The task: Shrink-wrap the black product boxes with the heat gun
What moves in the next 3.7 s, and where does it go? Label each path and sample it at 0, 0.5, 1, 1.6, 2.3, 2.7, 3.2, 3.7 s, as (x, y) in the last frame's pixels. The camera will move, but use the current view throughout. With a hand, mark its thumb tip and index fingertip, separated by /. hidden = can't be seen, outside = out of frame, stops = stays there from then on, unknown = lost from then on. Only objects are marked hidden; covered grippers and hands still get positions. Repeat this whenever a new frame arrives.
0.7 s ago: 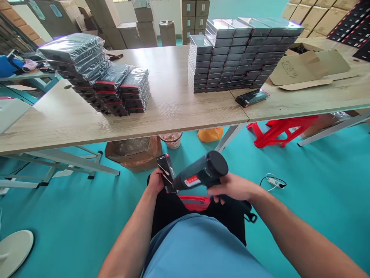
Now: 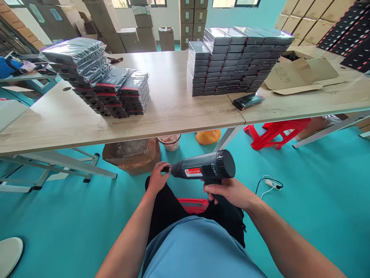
black heat gun: (207, 167) (217, 161) (215, 157) (208, 174) (204, 168) (204, 165) (198, 164) (185, 184)
black product box with red edge: (166, 168) (171, 166) (165, 170) (162, 179) (166, 179) (167, 177) (166, 180) (166, 176)
left hand: (169, 174)/(167, 166) (166, 174)/(165, 166) (163, 171)/(163, 166) (153, 164)/(170, 164) (158, 167)/(168, 164) stops
right hand: (203, 186)/(202, 189) (208, 176)/(207, 176) (209, 174)/(208, 173) (207, 192)/(208, 193) (200, 183)/(201, 184) (198, 182)/(199, 183) (202, 183)/(201, 180) (196, 201)/(196, 199)

